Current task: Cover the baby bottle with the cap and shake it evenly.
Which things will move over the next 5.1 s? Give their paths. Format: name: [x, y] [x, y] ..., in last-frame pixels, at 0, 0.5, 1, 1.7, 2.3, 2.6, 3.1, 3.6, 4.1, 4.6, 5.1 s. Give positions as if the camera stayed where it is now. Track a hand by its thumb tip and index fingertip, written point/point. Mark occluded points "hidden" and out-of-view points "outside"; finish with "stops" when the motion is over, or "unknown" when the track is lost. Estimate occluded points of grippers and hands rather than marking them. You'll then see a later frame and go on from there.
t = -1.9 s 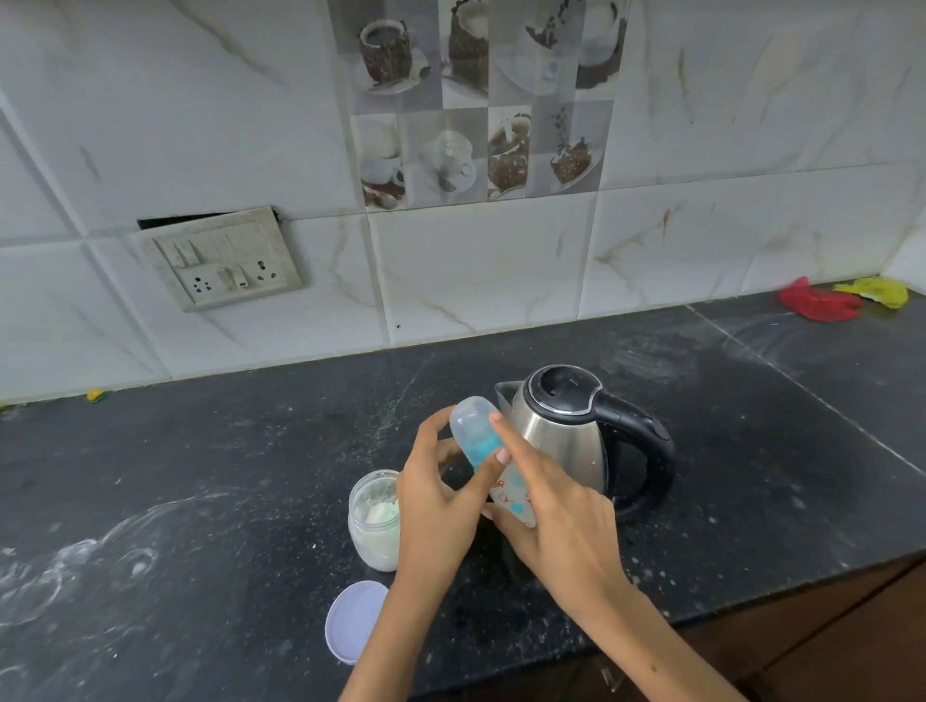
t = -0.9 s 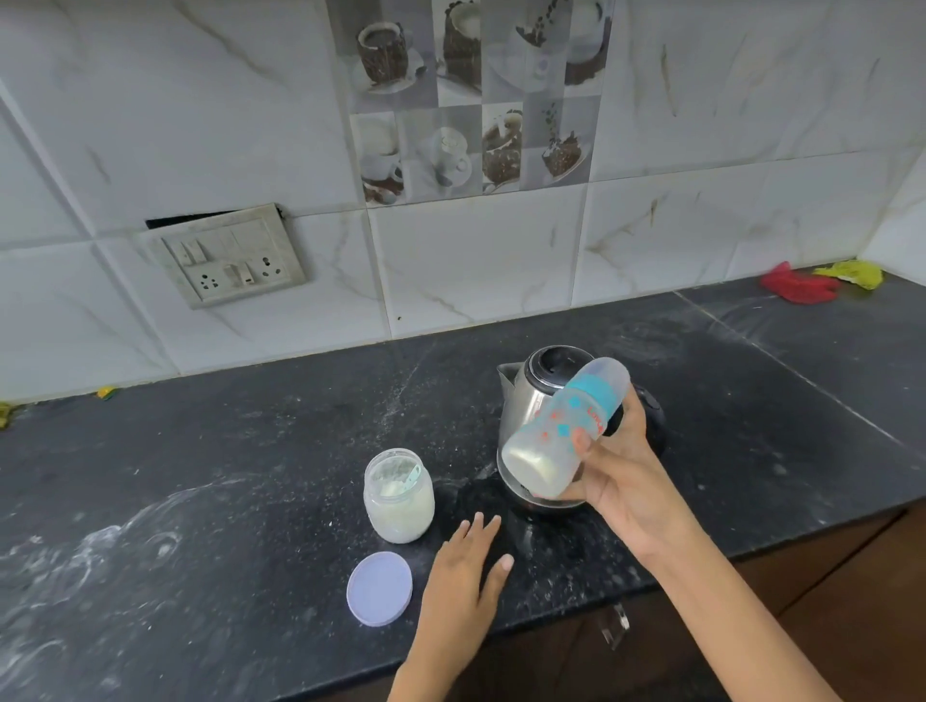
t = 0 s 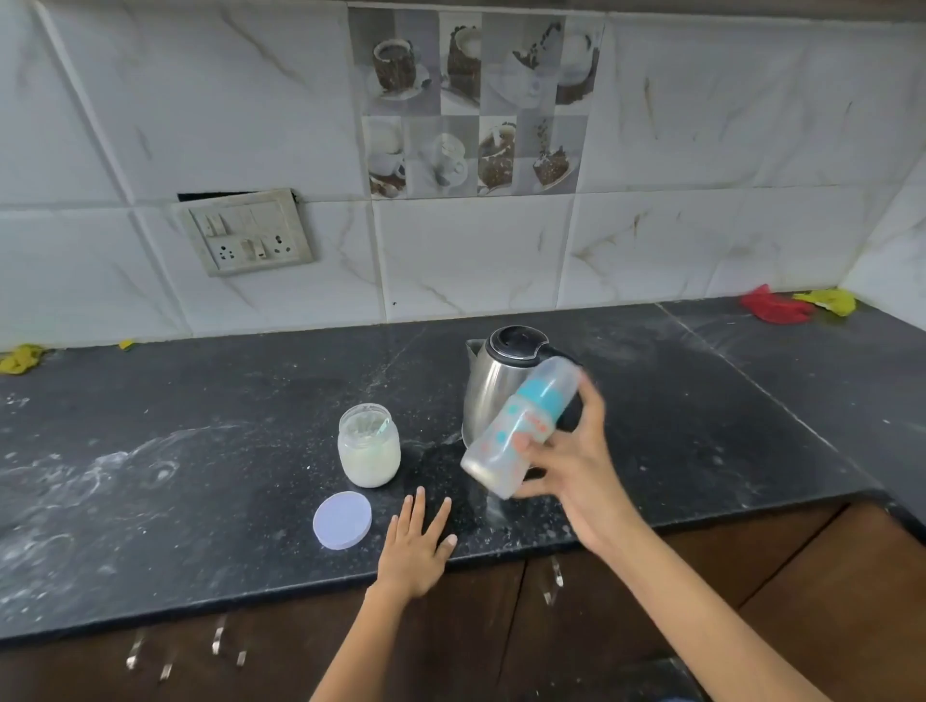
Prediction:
baby bottle with blue collar and clear cap: [521, 427] [537, 417] [512, 436] [505, 438] [490, 462] [488, 459] [523, 420] [485, 469] [472, 477] [507, 467] [483, 472]
right hand: [517, 446]/[563, 368] [522, 442]/[570, 373] [513, 448]/[549, 378] [503, 451]/[546, 387] [493, 466]/[533, 396] [488, 473]/[526, 397] [510, 436]/[555, 382] [496, 458]/[537, 391] [473, 483]/[512, 408] [499, 464]/[495, 447] [470, 493]/[523, 398]

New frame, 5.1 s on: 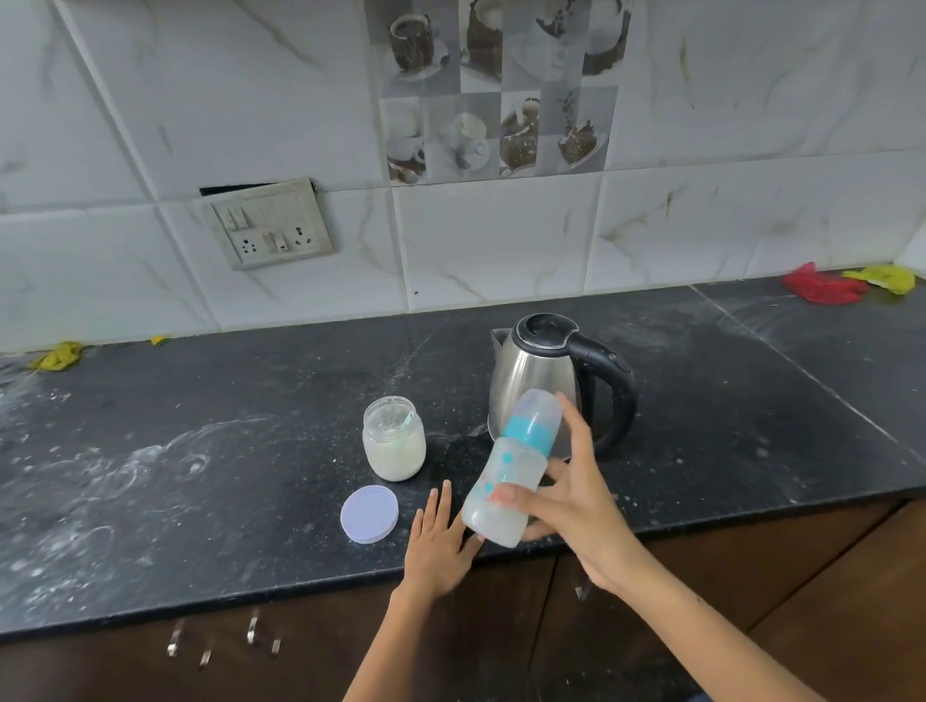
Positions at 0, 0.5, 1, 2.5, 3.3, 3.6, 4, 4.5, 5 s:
baby bottle with blue collar and clear cap: [512, 469] [530, 441] [540, 433] [537, 441] [507, 470] [545, 461] [544, 434] [557, 435] [510, 470]
right hand: [499, 491]/[554, 390] [498, 495]/[548, 396] [514, 467]/[571, 388] [521, 460]/[574, 388] [506, 477]/[540, 411] [529, 446]/[530, 438] [548, 442]/[535, 425] [529, 461]/[585, 367] [494, 488]/[544, 388]

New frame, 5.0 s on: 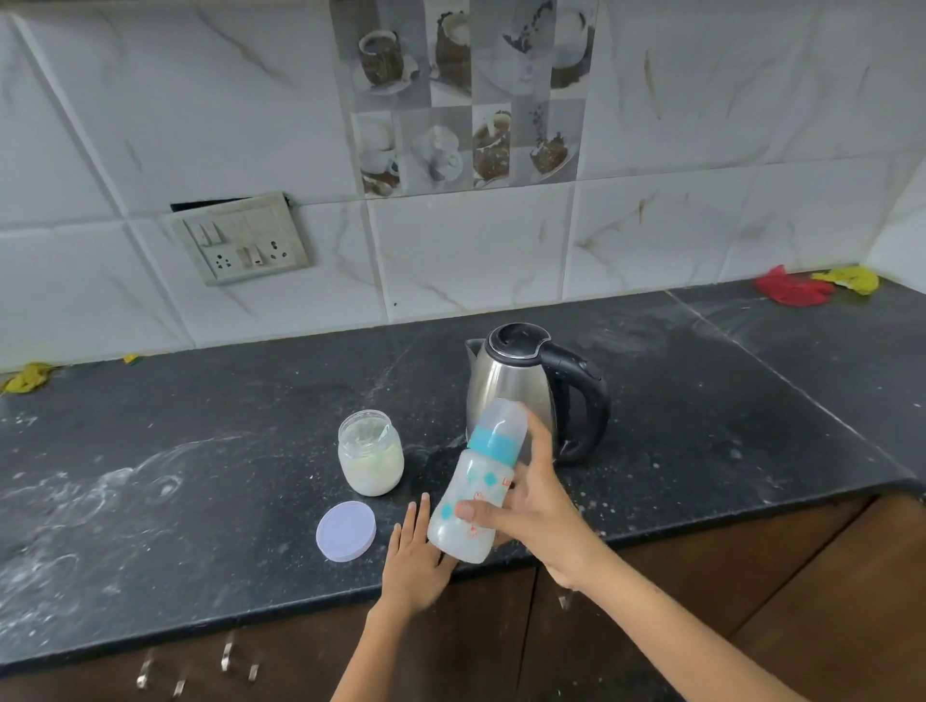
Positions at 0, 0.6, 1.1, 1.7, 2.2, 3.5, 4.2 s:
baby bottle with blue collar and clear cap: [479, 482] [469, 486] [503, 441] [501, 443] [489, 484] [546, 421] [473, 485]
right hand: [463, 502]/[512, 399] [456, 515]/[495, 405] [478, 470]/[522, 395] [474, 474]/[521, 395] [462, 495]/[484, 453] [522, 431]/[530, 416] [473, 474]/[513, 410]

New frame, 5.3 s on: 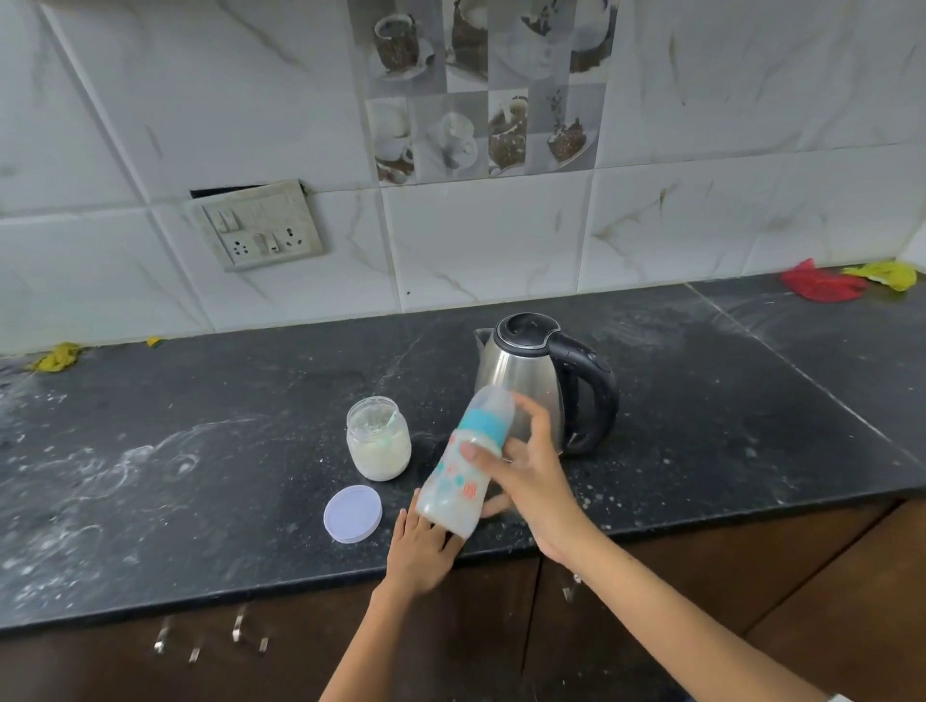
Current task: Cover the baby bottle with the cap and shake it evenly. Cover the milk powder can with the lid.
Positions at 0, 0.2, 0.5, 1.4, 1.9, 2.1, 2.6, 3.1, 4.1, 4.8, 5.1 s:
baby bottle with blue collar and clear cap: [466, 462] [508, 408] [487, 433] [488, 479] [485, 470] stops
round lavender lid: [353, 514] [353, 514] [353, 514] [353, 514] [356, 512] [355, 511] [374, 465] [379, 407] [369, 420] stops
left hand: [462, 525]/[450, 485] [465, 525]/[454, 485] [459, 522]/[443, 484] [463, 525]/[454, 485] [383, 525]/[349, 489] [379, 522]/[337, 476] [383, 480]/[350, 429] [390, 438]/[364, 394] [391, 439]/[364, 417] [380, 439]/[366, 417] [382, 442]/[362, 421]
right hand: [472, 444]/[509, 391] [484, 424]/[526, 378] [486, 427]/[530, 385] [470, 502]/[498, 438] [445, 528]/[450, 498] [401, 525]/[401, 495] [364, 441]/[368, 433] [341, 422]/[372, 377] [339, 412]/[398, 407] [364, 437]/[369, 403] [362, 440]/[374, 407]

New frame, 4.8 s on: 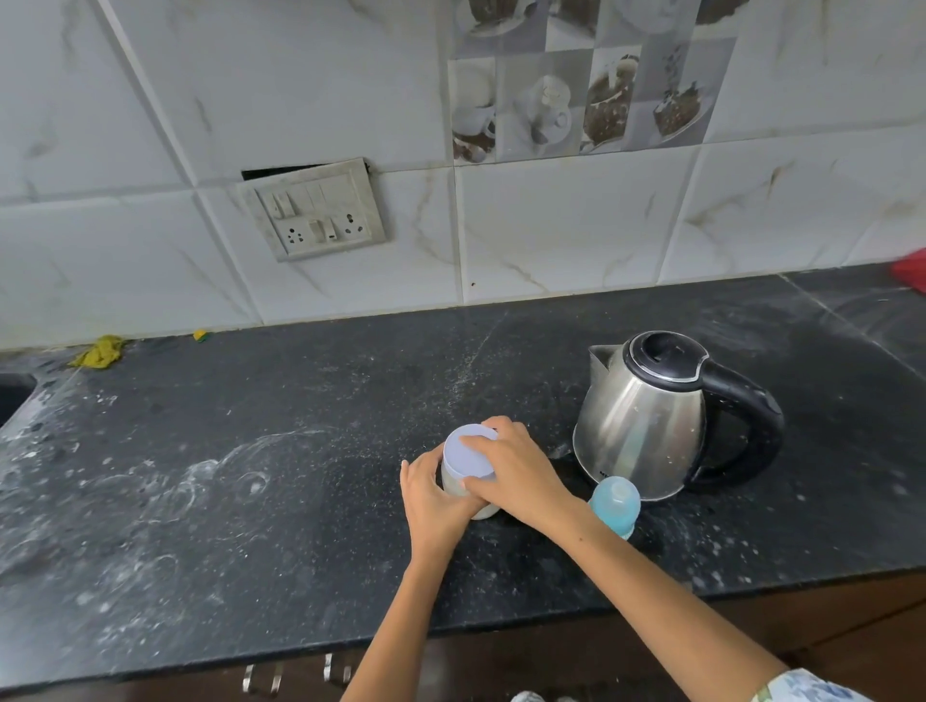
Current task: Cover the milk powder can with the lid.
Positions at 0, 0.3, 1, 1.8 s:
baby bottle with blue collar and clear cap: [613, 511] [613, 511] [583, 507] [546, 454]
left hand: [492, 479]/[470, 449] [494, 482]/[462, 451] [498, 477]/[439, 423] [489, 476]/[456, 435]
right hand: [469, 473]/[468, 430] [470, 479]/[476, 436] [580, 505]/[571, 457] [554, 454]/[534, 413]

